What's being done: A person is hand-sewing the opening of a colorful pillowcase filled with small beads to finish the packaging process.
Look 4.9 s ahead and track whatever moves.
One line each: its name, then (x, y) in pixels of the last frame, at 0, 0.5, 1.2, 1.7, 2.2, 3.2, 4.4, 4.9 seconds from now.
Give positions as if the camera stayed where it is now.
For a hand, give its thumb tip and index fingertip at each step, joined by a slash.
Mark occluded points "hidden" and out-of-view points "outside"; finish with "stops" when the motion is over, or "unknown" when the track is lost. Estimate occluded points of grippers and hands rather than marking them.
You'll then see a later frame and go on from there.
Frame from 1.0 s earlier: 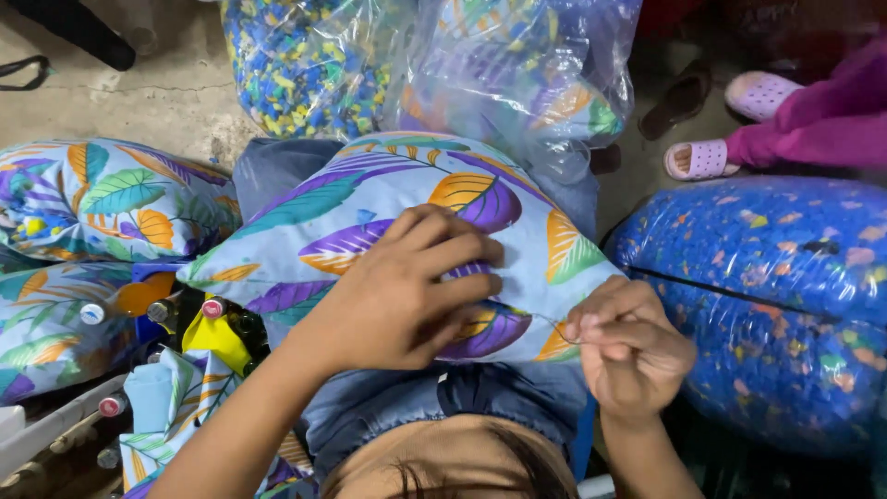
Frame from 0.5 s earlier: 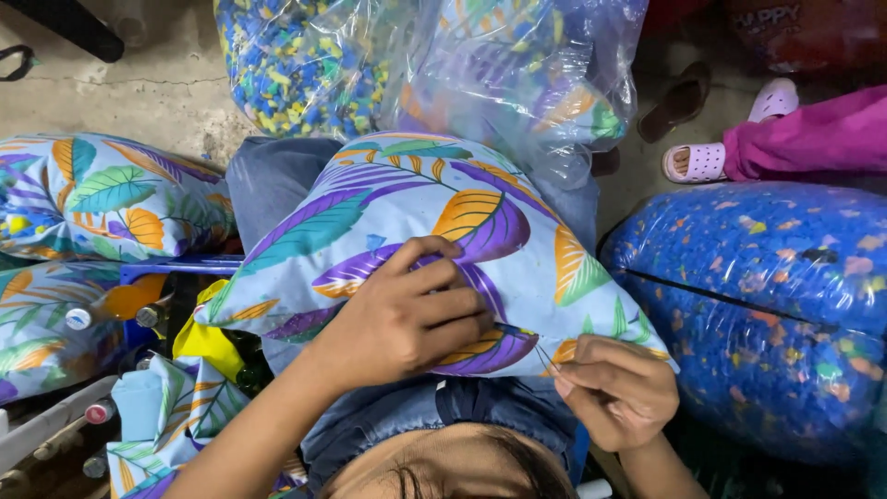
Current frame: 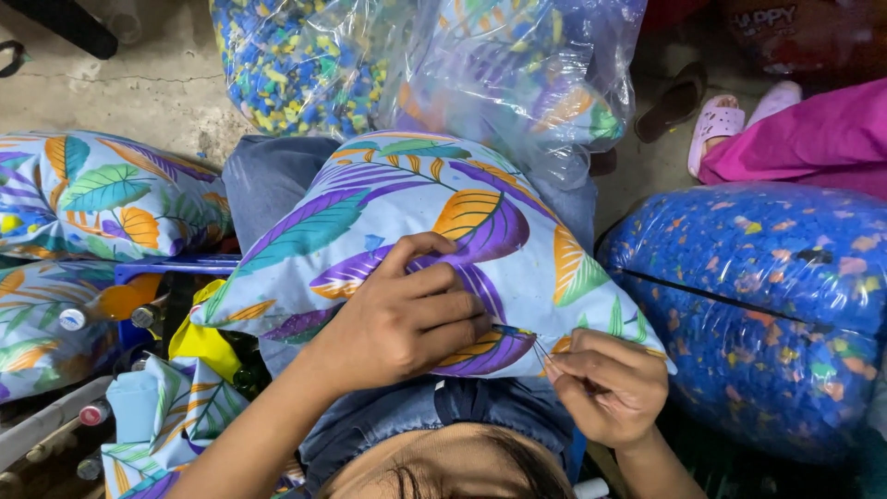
leaf-print stuffed pillow: (437, 259) (433, 259) (427, 256) (425, 259) (420, 257) (437, 257) (424, 272) (412, 260)
sewing needle with dark thread: (542, 355) (538, 350) (529, 336) (501, 325) (149, 259) hidden (695, 367) (530, 331)
left hand: (499, 322)/(472, 328) (487, 324)/(477, 325) (485, 303)/(476, 306) (498, 318)/(488, 315) (143, 257)/(132, 243) (273, 167)/(279, 184) (465, 364)/(470, 329) (471, 331)/(481, 349)
right hand: (550, 357)/(551, 366) (552, 363)/(542, 353) (559, 337)/(540, 329) (513, 334)/(517, 327) (616, 352)/(623, 333) (648, 346)/(666, 344) (754, 387)/(718, 370) (595, 324)/(548, 333)

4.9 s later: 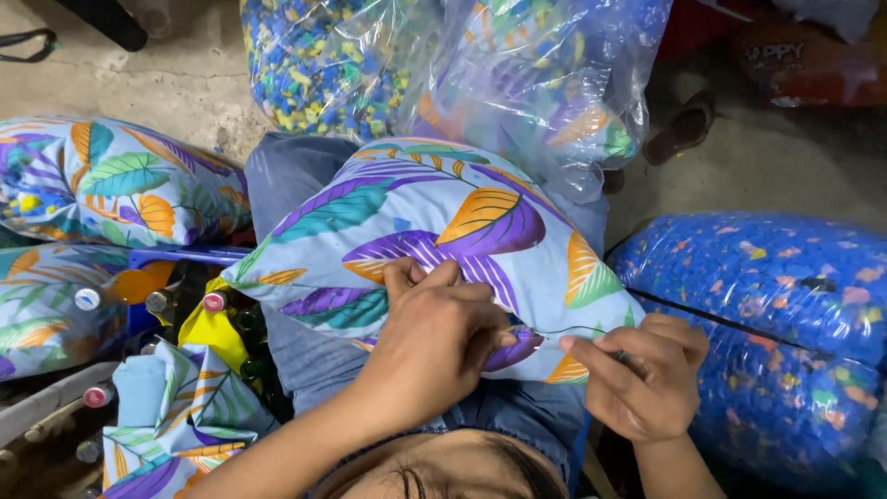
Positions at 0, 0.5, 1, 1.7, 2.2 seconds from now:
sewing needle with dark thread: (547, 337) (541, 337) (536, 332) (522, 323) (526, 332)
left hand: (490, 333)/(500, 352) (501, 327)/(495, 347) (509, 328)/(491, 345) (503, 324)/(484, 342) (501, 325)/(491, 348)
right hand: (612, 333)/(566, 339) (607, 332)/(561, 335) (597, 332)/(556, 331) (570, 329)/(541, 327) (572, 327)/(533, 334)

